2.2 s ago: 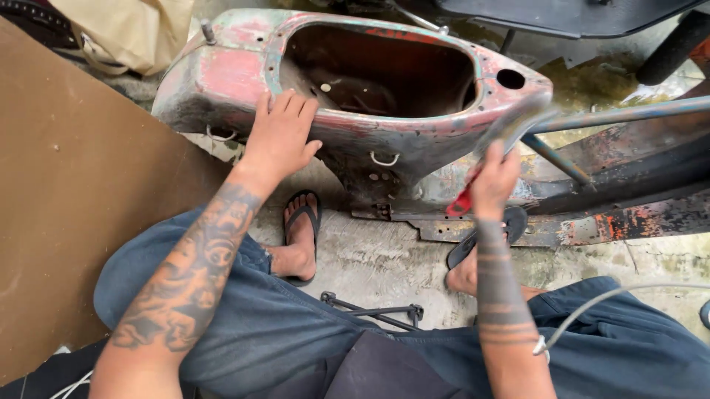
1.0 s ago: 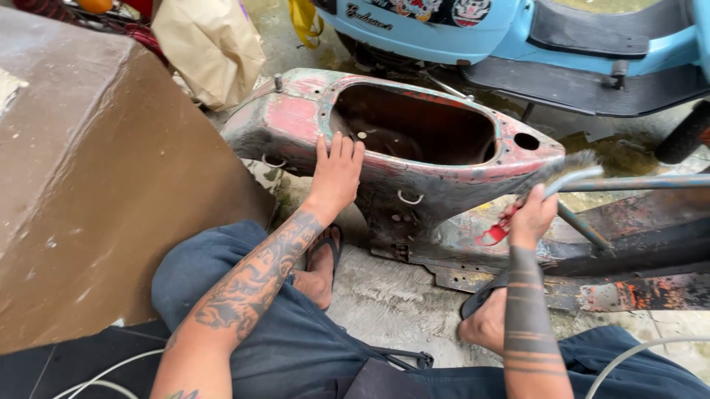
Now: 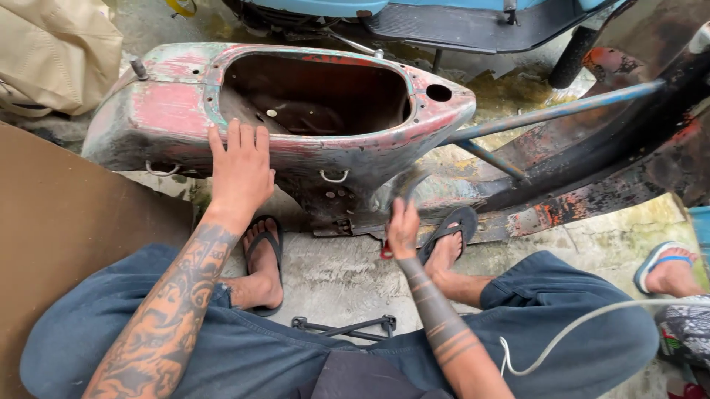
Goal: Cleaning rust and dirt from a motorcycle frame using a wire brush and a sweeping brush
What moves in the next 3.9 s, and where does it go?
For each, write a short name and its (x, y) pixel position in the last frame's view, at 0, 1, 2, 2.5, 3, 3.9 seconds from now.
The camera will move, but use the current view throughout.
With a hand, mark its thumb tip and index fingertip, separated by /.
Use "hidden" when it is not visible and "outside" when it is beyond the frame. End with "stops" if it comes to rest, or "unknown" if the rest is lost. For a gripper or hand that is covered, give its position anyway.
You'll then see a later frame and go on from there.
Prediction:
wire brush with red handle: (402, 206) (440, 167) (470, 147) (414, 195) (370, 232) (472, 144)
right hand: (405, 193)/(402, 203) (433, 160)/(427, 169) (464, 139)/(454, 148) (408, 186)/(403, 199) (372, 221)/(367, 231) (464, 139)/(454, 149)

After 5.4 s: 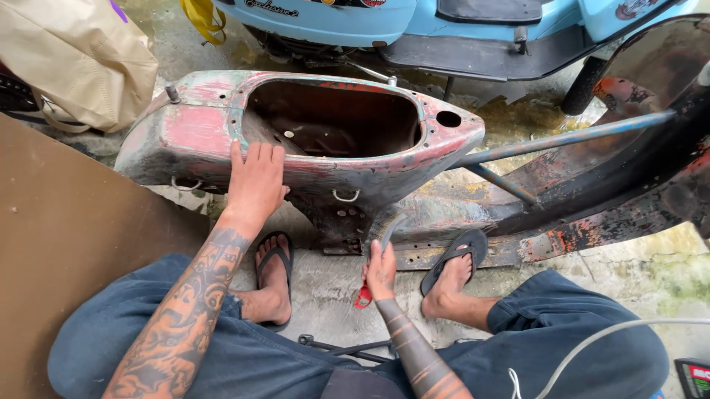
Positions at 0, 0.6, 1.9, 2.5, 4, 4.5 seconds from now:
wire brush with red handle: (378, 248) (381, 250) (395, 232) (390, 230) (405, 211) (398, 207)
right hand: (379, 236)/(374, 247) (381, 242)/(376, 247) (398, 224)/(390, 230) (377, 230)/(383, 228) (399, 216)/(399, 220) (398, 212)/(393, 210)

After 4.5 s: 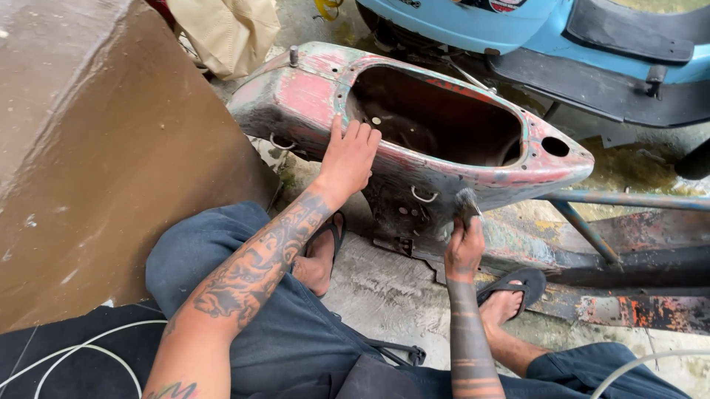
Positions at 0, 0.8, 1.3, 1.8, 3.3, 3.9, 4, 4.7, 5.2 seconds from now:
wire brush with red handle: (467, 218) (469, 249) (465, 242) (469, 237) (472, 223) (474, 214) (469, 230) (482, 231) (481, 234)
right hand: (466, 223)/(461, 220) (464, 246)/(464, 251) (462, 242)/(459, 246) (468, 238)/(463, 243) (469, 228)/(468, 228) (467, 215)/(465, 223) (467, 232)/(464, 238) (472, 234)/(468, 239) (475, 234)/(472, 239)

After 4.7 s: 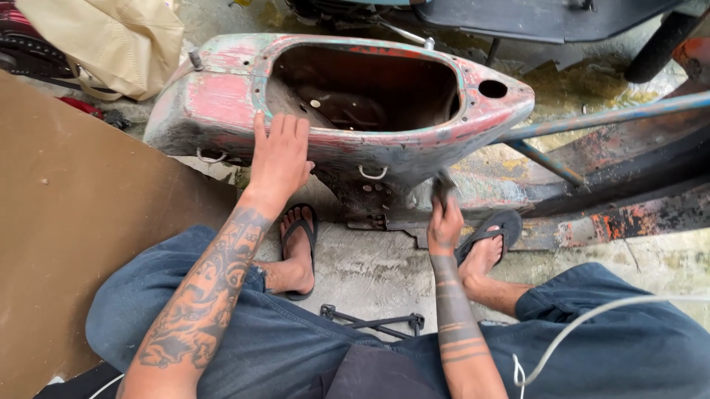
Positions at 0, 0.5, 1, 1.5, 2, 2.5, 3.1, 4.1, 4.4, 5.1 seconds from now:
wire brush with red handle: (444, 195) (443, 198) (437, 193) (431, 187) (422, 189) (420, 187) (420, 189) (424, 192) stops
right hand: (435, 201)/(432, 206) (437, 200)/(436, 205) (433, 197)/(429, 202) (429, 193)/(429, 195) (425, 190)/(423, 190) (420, 190)/(420, 188) (419, 192)/(418, 185) (424, 197)/(425, 189) stops

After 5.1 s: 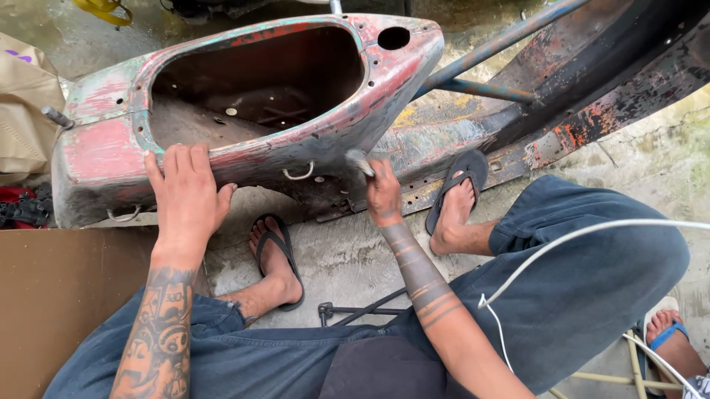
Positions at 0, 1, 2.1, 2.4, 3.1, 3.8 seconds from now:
wire brush with red handle: (368, 171) (388, 141) (386, 145) (374, 150) (419, 113) (495, 80)
right hand: (371, 172)/(367, 164) (387, 143)/(385, 143) (380, 143)/(377, 143) (370, 154)/(371, 156) (407, 119)/(407, 120) (477, 71)/(480, 84)

